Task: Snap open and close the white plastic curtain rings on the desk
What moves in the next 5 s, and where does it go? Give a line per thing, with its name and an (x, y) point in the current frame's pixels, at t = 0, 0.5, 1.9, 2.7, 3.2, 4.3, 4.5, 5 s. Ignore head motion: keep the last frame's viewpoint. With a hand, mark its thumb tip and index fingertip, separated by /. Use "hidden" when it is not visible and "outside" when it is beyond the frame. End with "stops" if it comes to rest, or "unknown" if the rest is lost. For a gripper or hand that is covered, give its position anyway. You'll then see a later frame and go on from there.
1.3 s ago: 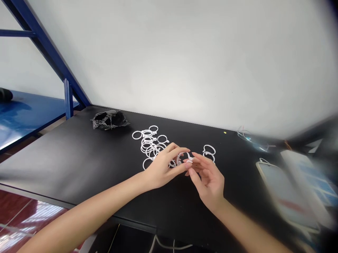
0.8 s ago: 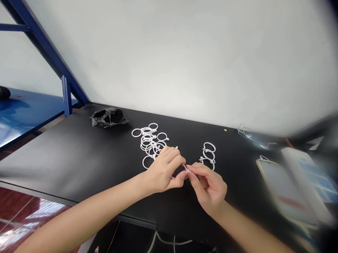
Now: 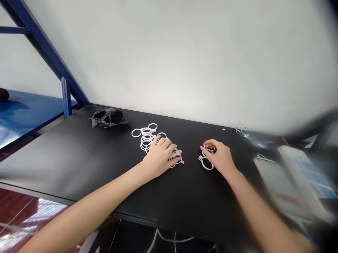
white plastic curtain ring: (209, 148) (185, 151) hidden hidden hidden hidden hidden hidden
white plastic curtain ring: (206, 153) (206, 153) (206, 153) (191, 159) (176, 160) hidden hidden hidden
white plastic curtain ring: (206, 162) (206, 162) (206, 162) (206, 162) hidden hidden (200, 163) (188, 164)
left hand: (180, 157)/(176, 149) (189, 164)/(187, 141) (189, 165)/(178, 155) (190, 167)/(190, 145) (185, 156)/(189, 147) (185, 167)/(178, 172) (186, 162)/(180, 160) (194, 177)/(193, 156)
right hand: (203, 147)/(204, 147) (196, 150)/(193, 148) (195, 151)/(194, 147) (196, 148)/(197, 151) (187, 159)/(186, 156) (190, 165)/(189, 166) (194, 161)/(196, 156) (195, 162)/(195, 161)

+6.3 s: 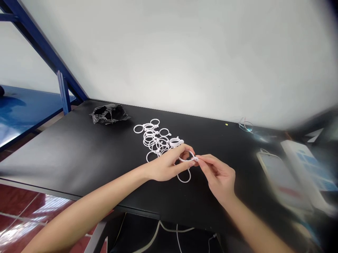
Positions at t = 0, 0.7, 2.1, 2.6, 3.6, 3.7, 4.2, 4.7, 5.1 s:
white plastic curtain ring: (187, 156) (187, 156) (186, 179) hidden hidden hidden hidden hidden hidden
pile of white curtain rings: (157, 141) (157, 141) (165, 144) (171, 145) (194, 140) (193, 140) (196, 140) stops
bunch of white curtain rings: hidden hidden hidden hidden (197, 138) (197, 138) (195, 137) (200, 134) (189, 133)
left hand: (195, 162)/(196, 159) (196, 160)/(195, 156) (157, 125)/(156, 117) (170, 131)/(169, 126) (172, 138)/(178, 130) (170, 142)/(177, 132) (172, 138)/(175, 128) (183, 139)/(182, 123) (189, 144)/(188, 137)
right hand: (199, 162)/(195, 159) (199, 161)/(194, 158) (219, 146)/(229, 162) (178, 185)/(173, 165) (212, 144)/(208, 142) (211, 140)/(209, 139) (198, 139)/(198, 137) (203, 137)/(196, 127) (190, 134)/(190, 134)

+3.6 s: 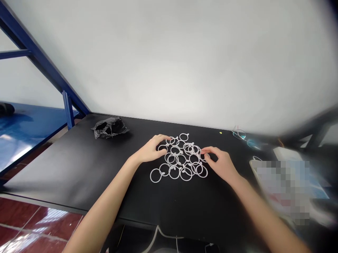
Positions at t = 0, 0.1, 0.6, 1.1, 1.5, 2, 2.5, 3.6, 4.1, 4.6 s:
pile of white curtain rings: (181, 158) (180, 158) (180, 166) stops
bunch of white curtain rings: (192, 149) (192, 149) (189, 147) (191, 147) (181, 146) (170, 148) (164, 154) (161, 158) stops
left hand: (167, 150)/(173, 141) (165, 153)/(172, 143) (167, 149)/(170, 139) (175, 152)/(174, 136) (181, 156)/(181, 149) (172, 146)/(168, 149) (172, 143)/(169, 145) (170, 144)/(166, 148) stops
right hand: (205, 154)/(201, 152) (203, 150)/(202, 149) (192, 149)/(192, 147) (194, 149)/(188, 139) (181, 147)/(182, 147) (188, 140)/(185, 136) (190, 143)/(188, 141) (194, 146)/(194, 148) (184, 149)/(187, 152) unknown

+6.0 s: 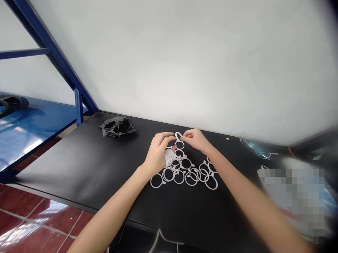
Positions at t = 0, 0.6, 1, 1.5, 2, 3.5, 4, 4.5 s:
bunch of white curtain rings: (170, 157) (172, 157) (173, 157) (167, 155) (166, 159) (181, 156) (179, 162) (180, 161)
left hand: (176, 146)/(177, 140) (176, 149)/(178, 149) (179, 150)/(181, 142) (175, 141)/(185, 141) (182, 151)/(192, 146) (180, 161)/(188, 147) (184, 165)/(187, 160) (177, 164)/(189, 150)
right hand: (181, 139)/(183, 143) (180, 142)/(182, 141) (179, 145)/(183, 148) (185, 151)/(184, 145) (169, 176)/(171, 151) (179, 169)/(178, 165) (178, 158)/(180, 172) (172, 168)/(175, 177)

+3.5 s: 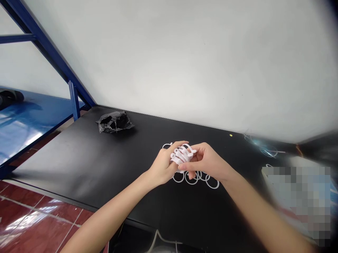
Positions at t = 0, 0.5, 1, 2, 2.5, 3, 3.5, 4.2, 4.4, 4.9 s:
bunch of white curtain rings: (182, 155) (180, 161) (181, 160) (179, 162) (178, 161) (179, 160) (178, 160) (176, 158) (176, 158) (181, 150)
left hand: (181, 160)/(189, 145) (184, 163)/(188, 159) (177, 163)/(191, 148) (177, 163)/(188, 158) (185, 164)/(191, 159) (179, 162)/(178, 163) (177, 160)/(175, 162) (183, 161)/(183, 162) (181, 161)/(186, 154) (173, 151)/(171, 160)
right hand: (179, 170)/(178, 165) (179, 158)/(180, 172) (171, 168)/(175, 177) (174, 159)/(174, 180) (179, 163)/(170, 186) (179, 162)/(182, 173) (178, 157)/(187, 174) (172, 174)/(180, 171) (169, 178)/(173, 174) (178, 155)/(182, 167)

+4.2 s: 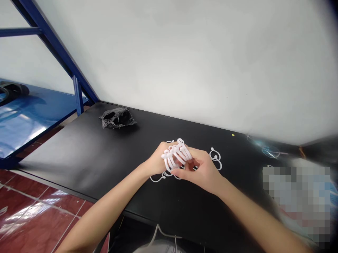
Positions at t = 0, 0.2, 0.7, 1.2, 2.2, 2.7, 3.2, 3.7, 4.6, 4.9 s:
bunch of white curtain rings: (177, 155) (177, 155) (183, 147) (185, 151) (154, 138) (143, 136) (140, 138) stops
bunch of white curtain rings: hidden hidden hidden hidden hidden hidden hidden hidden (183, 154) (175, 153)
left hand: (184, 159)/(184, 160) (182, 158)/(187, 152) (174, 149)/(172, 157) (178, 155)/(179, 166) (155, 139)/(156, 141) (139, 137)/(142, 132) (135, 140)/(134, 134) (152, 166)/(155, 169) (187, 156)/(189, 144) (181, 148)/(182, 147)
right hand: (173, 170)/(181, 168) (170, 174)/(174, 171) (179, 152)/(183, 164) (183, 156)/(188, 174) (190, 137)/(186, 138) (195, 134)/(192, 139) (190, 147)/(189, 146) (184, 157)/(182, 156) (188, 153)/(187, 151) (190, 154)/(188, 147)

